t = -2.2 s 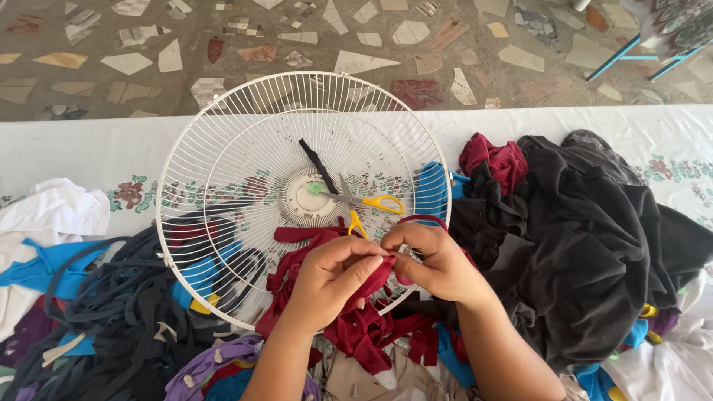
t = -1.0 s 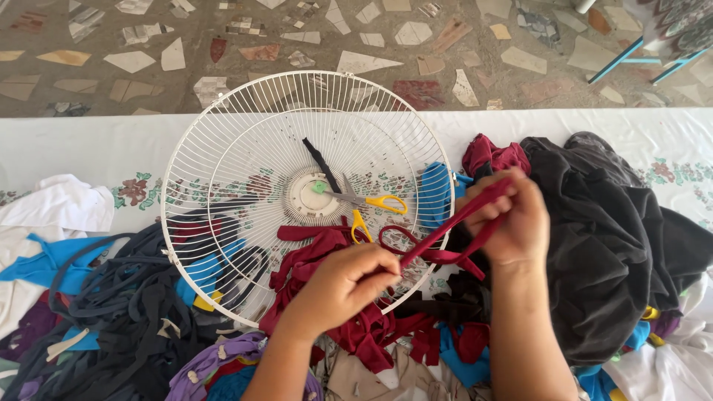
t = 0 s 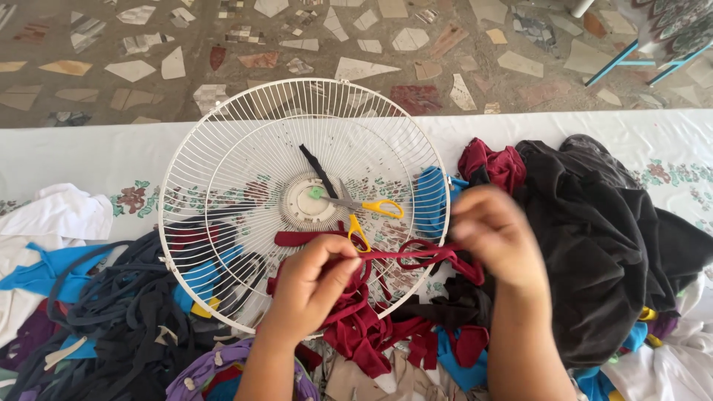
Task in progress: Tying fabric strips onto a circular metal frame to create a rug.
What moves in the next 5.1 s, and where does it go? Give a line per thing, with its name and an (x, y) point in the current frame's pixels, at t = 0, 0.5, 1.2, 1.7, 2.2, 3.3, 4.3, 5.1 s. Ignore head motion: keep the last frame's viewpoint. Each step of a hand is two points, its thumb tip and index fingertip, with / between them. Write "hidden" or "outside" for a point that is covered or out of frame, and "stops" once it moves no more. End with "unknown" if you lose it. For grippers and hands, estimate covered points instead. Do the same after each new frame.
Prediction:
long maroon fabric strip: (396, 255) (430, 217) (382, 267) (412, 243) (386, 197) (399, 246) (389, 256) (384, 254)
left hand: (351, 260)/(349, 256) (323, 248)/(323, 238) (373, 266)/(370, 262) (385, 287)/(384, 255) (162, 224)/(188, 231) (366, 252)/(384, 260) (371, 254)/(366, 262) (380, 258)/(370, 258)
right hand: (459, 230)/(461, 213) (558, 200)/(540, 219) (387, 273)/(382, 249) (478, 204)/(458, 221) (601, 172)/(592, 181) (455, 227)/(438, 246) (406, 245)/(417, 214) (397, 258)/(400, 267)

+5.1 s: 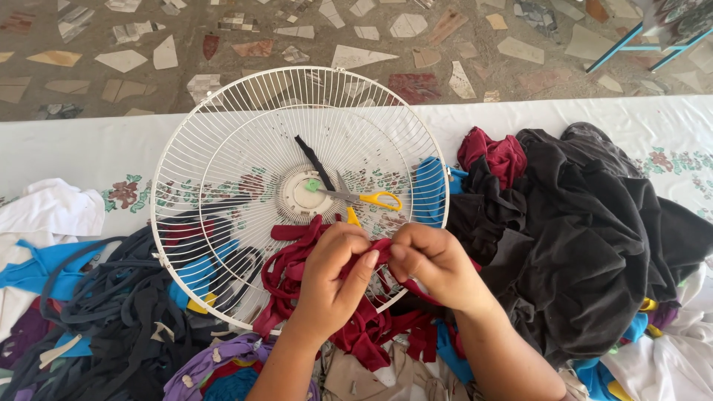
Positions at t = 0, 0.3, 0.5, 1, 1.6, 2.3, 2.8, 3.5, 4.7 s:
long maroon fabric strip: (381, 251) (403, 257) (395, 256) (383, 257) (399, 265) (389, 268) (389, 266) (382, 246) (371, 220)
left hand: (376, 255)/(366, 255) (390, 269)/(383, 269) (392, 267)/(385, 262) (379, 260)/(373, 259) (385, 271)/(381, 267) (379, 269)/(366, 261) (394, 276)/(380, 271) (322, 241)/(328, 266) (135, 230)/(167, 253)
right hand: (394, 254)/(397, 263) (453, 224)/(455, 247) (409, 259)/(405, 257) (389, 260)/(392, 248) (412, 262)/(420, 257) (409, 263)/(399, 248) (406, 266)/(420, 257) (472, 217)/(479, 212) (574, 171)/(585, 182)

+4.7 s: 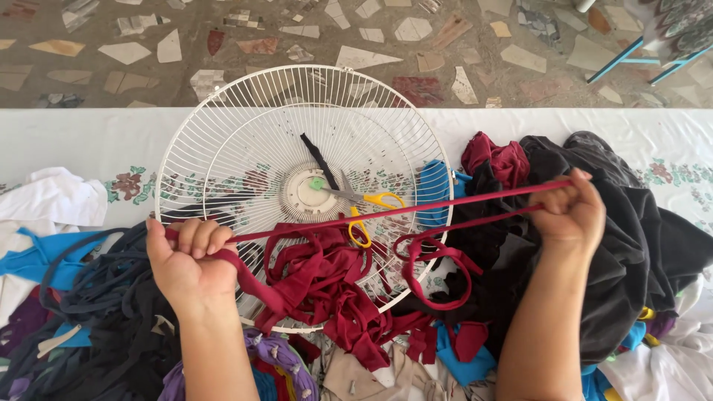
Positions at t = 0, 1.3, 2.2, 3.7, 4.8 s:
long maroon fabric strip: (379, 215) (379, 201) (381, 184) (337, 248) (353, 225)
left hand: (148, 219)/(178, 242) (295, 228)/(294, 205) (249, 167)/(240, 195) (296, 262)/(289, 254) (289, 294)/(287, 282)
right hand: (578, 172)/(588, 183) (545, 118)/(531, 141) (569, 147)/(569, 166) (409, 242)/(405, 226) (414, 172)/(406, 166)

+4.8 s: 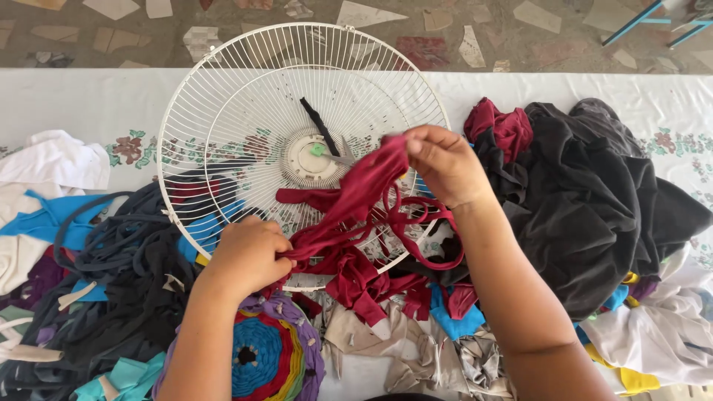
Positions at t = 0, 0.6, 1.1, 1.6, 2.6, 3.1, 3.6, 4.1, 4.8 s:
long maroon fabric strip: (351, 200) (322, 231) (325, 220) (349, 229) (369, 170) (363, 154) (367, 214) (377, 153) (377, 227)
left hand: (289, 264)/(287, 252) (280, 194)/(288, 192) (208, 177)/(215, 182) (333, 261)/(330, 217) (253, 205)/(207, 212) (202, 171)/(200, 174) (371, 202)/(382, 160) (195, 211)/(214, 189) (325, 164)/(320, 150)
right hand: (411, 151)/(404, 144) (353, 268)/(328, 244) (409, 173)/(402, 166) (381, 227)/(360, 217) (509, 119)/(506, 117) (537, 117)/(537, 116) (381, 218)/(365, 192) (571, 112)/(568, 115) (469, 119)/(454, 112)

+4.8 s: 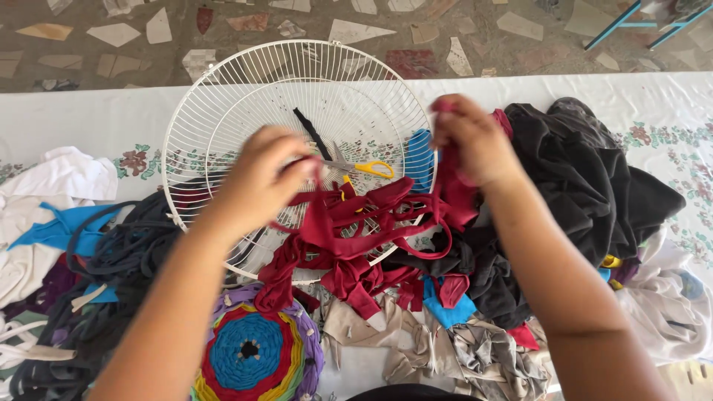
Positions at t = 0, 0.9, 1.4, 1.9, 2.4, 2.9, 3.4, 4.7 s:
long maroon fabric strip: (362, 223) (316, 197) (344, 227) (339, 193) (310, 215) (354, 249) (314, 212) (282, 253)
left hand: (309, 165)/(304, 152) (221, 153)/(238, 163) (245, 181)/(257, 180) (315, 207)/(306, 209) (243, 170)/(267, 185) (348, 213)/(346, 223) (266, 184)/(289, 192) (214, 218)/(210, 205)
right hand: (445, 118)/(431, 113) (385, 177)/(372, 174) (456, 150)/(458, 135) (362, 185)/(349, 186) (331, 256)/(330, 258) (360, 262)/(361, 254) (349, 242)/(358, 234) (378, 296)/(382, 278)

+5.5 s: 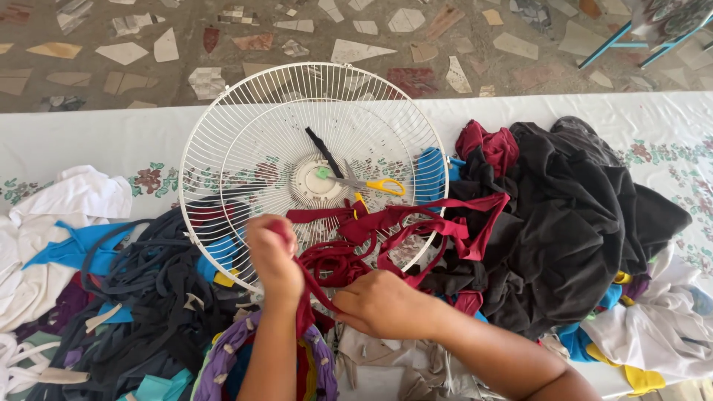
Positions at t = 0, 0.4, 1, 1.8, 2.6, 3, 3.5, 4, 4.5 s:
long maroon fabric strip: (299, 262) (366, 262) (289, 258) (284, 248) (279, 227) (254, 231) (280, 240) (317, 246) (317, 239)
left hand: (251, 233)/(281, 230) (384, 285)/(367, 259) (260, 223)/(255, 223) (259, 222)/(268, 226) (240, 222)/(273, 203) (209, 225)/(243, 211) (240, 229)/(277, 217) (323, 236)/(294, 220) (303, 240)/(336, 208)
right hand: (340, 321)/(353, 309) (387, 247)/(388, 234) (343, 313)/(352, 304) (343, 302)/(350, 294) (358, 248)/(345, 229) (436, 182)/(422, 183) (382, 231)/(378, 208) (334, 300)/(342, 286) (356, 229)/(362, 225)

